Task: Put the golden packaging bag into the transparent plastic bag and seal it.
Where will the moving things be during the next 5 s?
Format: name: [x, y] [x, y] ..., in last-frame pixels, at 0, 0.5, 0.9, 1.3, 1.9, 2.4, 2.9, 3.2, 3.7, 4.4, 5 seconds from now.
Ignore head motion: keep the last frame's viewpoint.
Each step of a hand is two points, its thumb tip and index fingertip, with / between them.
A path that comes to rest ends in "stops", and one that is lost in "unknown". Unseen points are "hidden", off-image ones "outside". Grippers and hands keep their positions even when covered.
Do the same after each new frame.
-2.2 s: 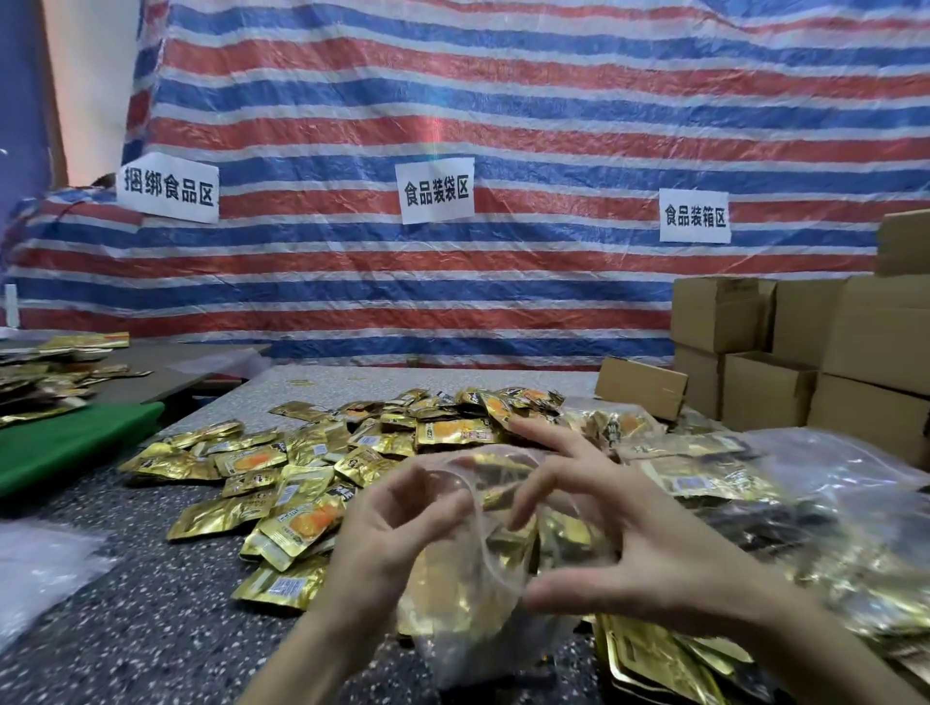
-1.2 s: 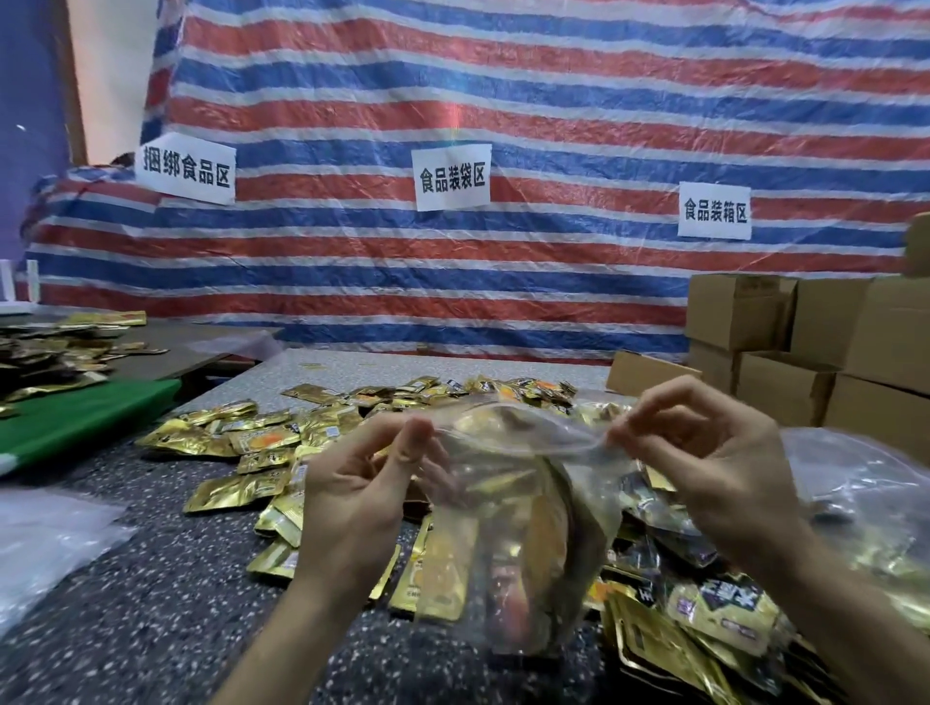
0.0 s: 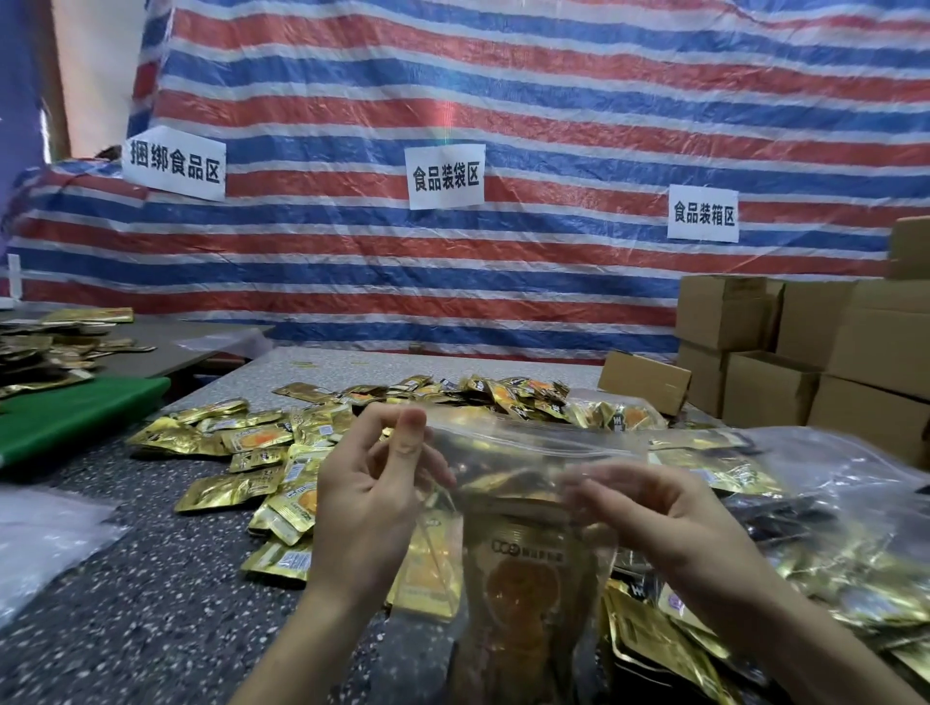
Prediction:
clear zip bag of gold packets: [511, 567] [537, 567] [547, 565] [515, 568] [513, 578] [512, 580] [513, 583] [507, 571] [494, 571] [496, 561] [512, 583]
left hand: [417, 414]/[442, 434] [432, 419]/[439, 435] [460, 430]/[460, 446] [469, 444]/[473, 446] [467, 449]/[478, 481] [480, 456]/[493, 497] [496, 462]/[514, 493] [480, 457]/[485, 488] [480, 456]/[490, 477] [441, 442]/[469, 455] [578, 468]/[558, 440]
right hand: [586, 483]/[557, 473] [640, 447]/[612, 450] [609, 437]/[584, 408] [466, 457]/[464, 452] [470, 464]/[477, 473] [496, 474]/[498, 482] [504, 481]/[507, 488] [522, 475]/[530, 487] [554, 476]/[557, 486] [623, 489]/[600, 482] [600, 499]/[582, 493]

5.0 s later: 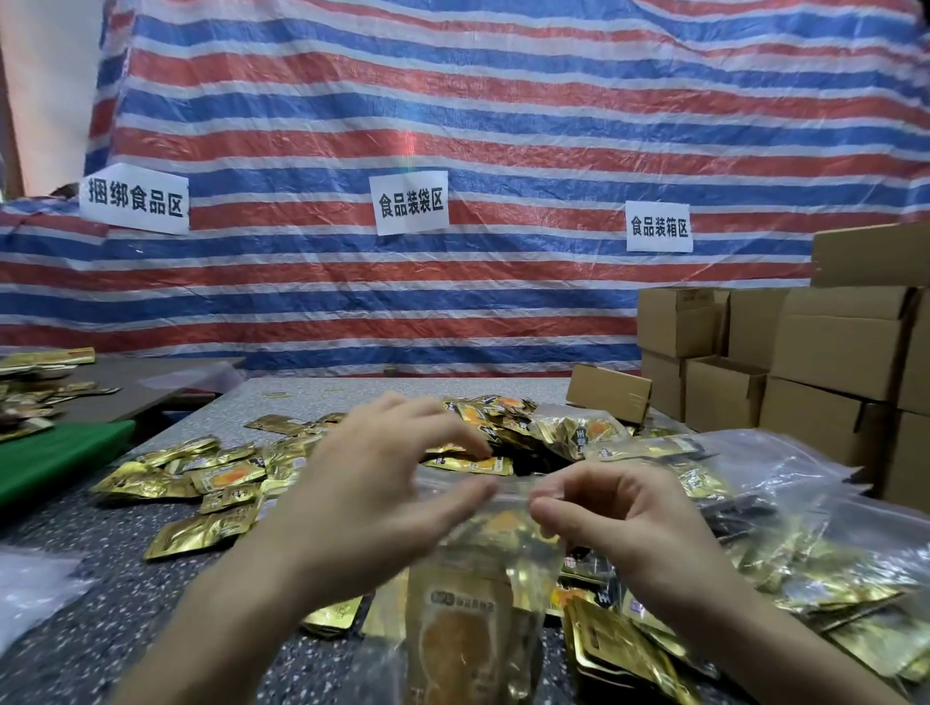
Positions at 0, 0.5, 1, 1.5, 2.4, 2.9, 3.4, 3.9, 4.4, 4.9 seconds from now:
clear zip bag of gold packets: [465, 603] [467, 627] [466, 632] [456, 651] [477, 657] [485, 655] [505, 658] [569, 625] [686, 397] [666, 447]
left hand: [516, 492]/[504, 465] [528, 492]/[515, 495] [507, 497]/[492, 506] [485, 498]/[480, 504] [482, 500]/[465, 511] [451, 505]/[446, 517] [445, 500]/[473, 494] [486, 458]/[508, 467] [533, 483]/[533, 412] [510, 534]/[528, 510]
right hand: [541, 518]/[528, 512] [519, 500]/[516, 510] [504, 486]/[502, 502] [487, 503]/[489, 505] [482, 496]/[492, 499] [488, 493]/[492, 499] [449, 500]/[471, 507] outside/[535, 610] [642, 412]/[637, 426] [558, 466]/[553, 498]

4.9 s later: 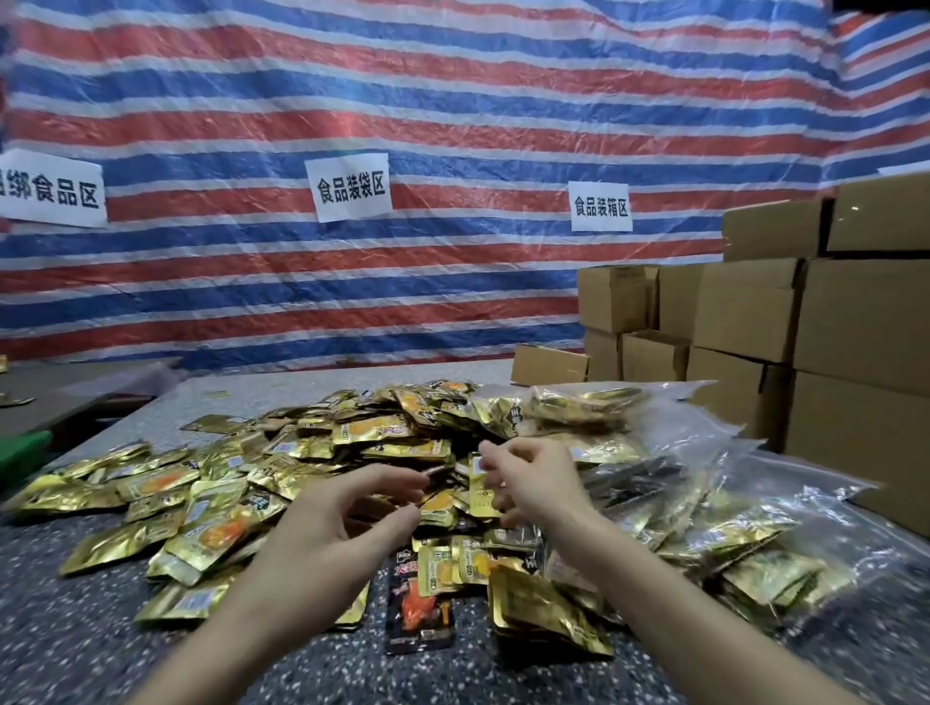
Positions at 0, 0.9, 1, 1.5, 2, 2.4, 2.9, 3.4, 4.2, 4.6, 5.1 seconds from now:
clear zip bag: hidden outside outside outside [355, 596] [366, 616] [395, 558] [386, 585] [372, 594] [357, 632] [384, 573]
thick bundle of gold packets: [542, 611] [542, 611] [542, 611] [542, 611] [542, 611] [542, 611] [542, 611] [521, 607] [426, 507] [415, 556] [371, 570]
left hand: [417, 512]/[433, 488] outside outside [48, 514]/[60, 513] [402, 584]/[413, 569] [414, 532]/[419, 599] [341, 539]/[329, 576] [348, 538]/[342, 578] [344, 550]/[344, 577] [362, 544]/[345, 582] [314, 496]/[337, 543]
right hand: [479, 444]/[474, 475] [390, 567]/[388, 591] [391, 565]/[389, 593] [403, 536]/[399, 572] [430, 529]/[424, 548] [396, 592]/[424, 591] [469, 501]/[503, 537] [521, 685]/[485, 567] [410, 542]/[424, 484] [409, 625]/[401, 532] [435, 492]/[429, 445]

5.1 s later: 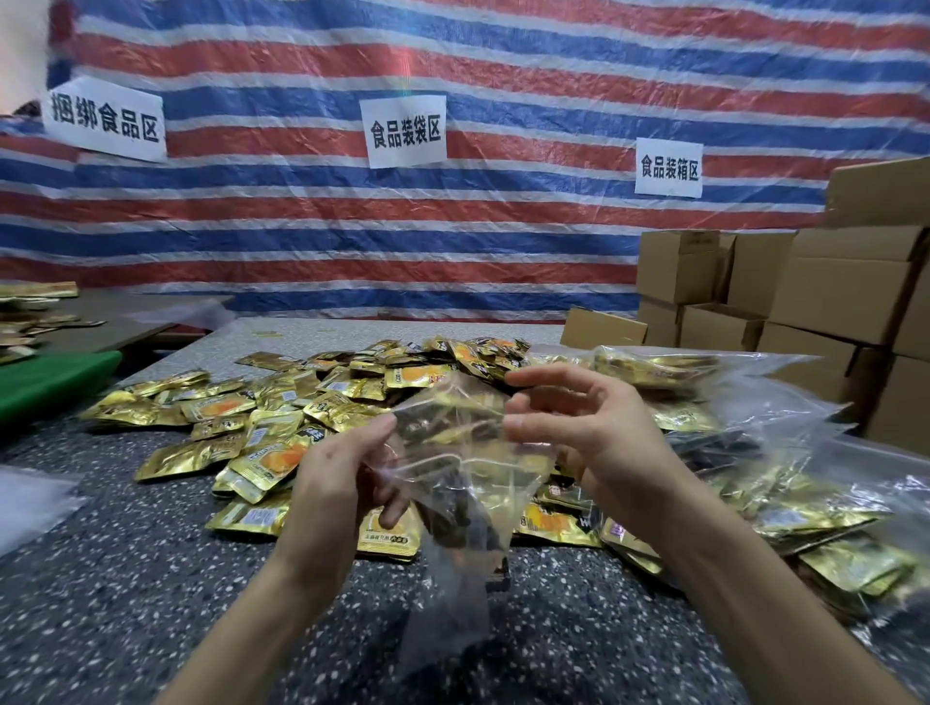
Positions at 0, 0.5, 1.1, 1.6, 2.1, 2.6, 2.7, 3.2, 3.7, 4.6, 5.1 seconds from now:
clear zip bag: [458, 509] [418, 520] [416, 518] [416, 522] [415, 521] [418, 528] [418, 528] [416, 548] [471, 502] [495, 502] [483, 506]
thick bundle of gold packets: [458, 501] [373, 579] [384, 584] [388, 582] [384, 584] [368, 592] [364, 595] [336, 599] [415, 555] [460, 551] [449, 562]
flat bundle of gold packets: [555, 523] [532, 512] [542, 540] [519, 490] [529, 490] [514, 346] [468, 398] [431, 504] [479, 515] [511, 533] [498, 540]
left hand: [394, 424]/[408, 476] [354, 401]/[374, 467] [343, 401]/[361, 466] [345, 402]/[361, 464] [352, 402]/[368, 469] [371, 405]/[393, 469] [374, 405]/[388, 475] [377, 391]/[392, 463] [453, 462]/[451, 434] [393, 418]/[401, 407] [377, 418]/[404, 412]
right hand: [518, 433]/[511, 386] [513, 541]/[495, 504] [488, 558]/[487, 493] [485, 489]/[479, 426] [503, 467]/[511, 410] [559, 318]/[565, 273] [481, 385]/[520, 299] [418, 513]/[401, 440] [544, 414]/[490, 408] [579, 389]/[592, 370] [579, 414]/[569, 396]

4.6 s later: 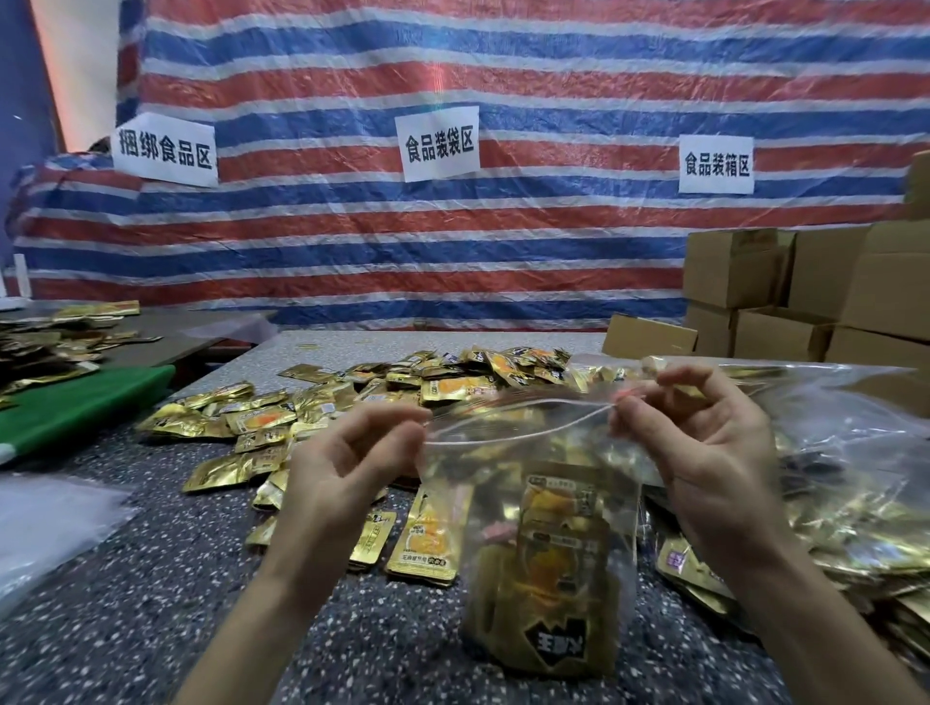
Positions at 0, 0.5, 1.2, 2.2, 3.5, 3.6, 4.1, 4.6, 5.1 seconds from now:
clear zip bag: [541, 531] [527, 535] [526, 541] [510, 556] [467, 538] [462, 540] [451, 549] stops
thick bundle of gold packets: [509, 603] [491, 613] [486, 611] [467, 615] [401, 612] [396, 618] [391, 624] [392, 624] [382, 617]
flat bundle of gold packets: [559, 567] [545, 573] [545, 572] [527, 580] [490, 568] [485, 566] [477, 579] [478, 584] [464, 577]
left hand: [429, 438]/[438, 425] [413, 436]/[441, 431] [410, 434]/[441, 428] [436, 439]/[449, 427] [412, 413]/[435, 426] [419, 424]/[439, 424] [418, 445]/[424, 443] [429, 443]/[434, 440] [412, 435]/[423, 439]
right hand: [633, 407]/[646, 384] [633, 434]/[621, 414] [625, 423]/[585, 395] [461, 446]/[463, 450] [455, 437]/[468, 449] [458, 435]/[467, 449] [471, 446]/[482, 455] [482, 451]/[492, 458] [522, 437]/[527, 437]

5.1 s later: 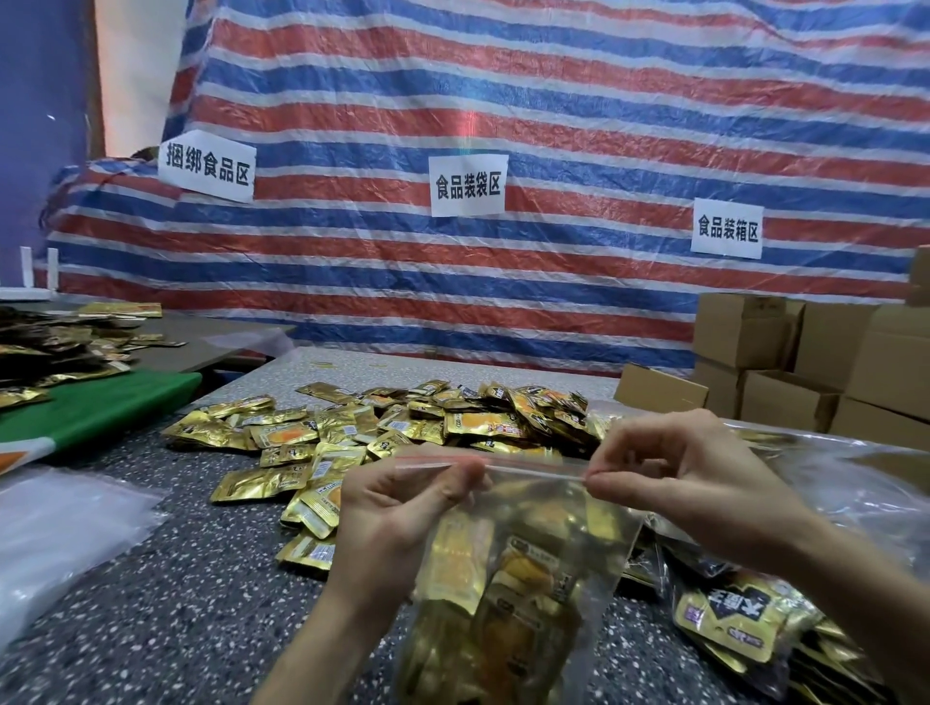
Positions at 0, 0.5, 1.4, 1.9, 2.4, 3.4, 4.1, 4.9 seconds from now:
clear zip bag: [509, 581] [500, 582] [519, 602] [512, 610] [516, 607] [524, 606] [538, 595] [612, 596]
thick bundle of gold packets: [443, 651] [434, 649] [468, 653] [460, 658] [460, 660] [462, 671] [482, 671] [578, 675]
flat bundle of gold packets: [523, 618] [514, 615] [530, 636] [525, 639] [526, 637] [528, 635] [553, 641] [633, 645]
left hand: [474, 472]/[483, 477] [462, 453]/[462, 454] [621, 488]/[592, 478] [601, 482]/[570, 477] [566, 478]/[544, 483] [486, 469]/[454, 489] [386, 453]/[393, 470] [501, 489]/[506, 482]
right hand: [585, 485]/[584, 484] [626, 490]/[611, 488] [593, 487]/[595, 488] [589, 481]/[591, 488] [604, 482]/[608, 494] [624, 488]/[631, 499] [665, 480]/[667, 490] [710, 523]/[702, 484]

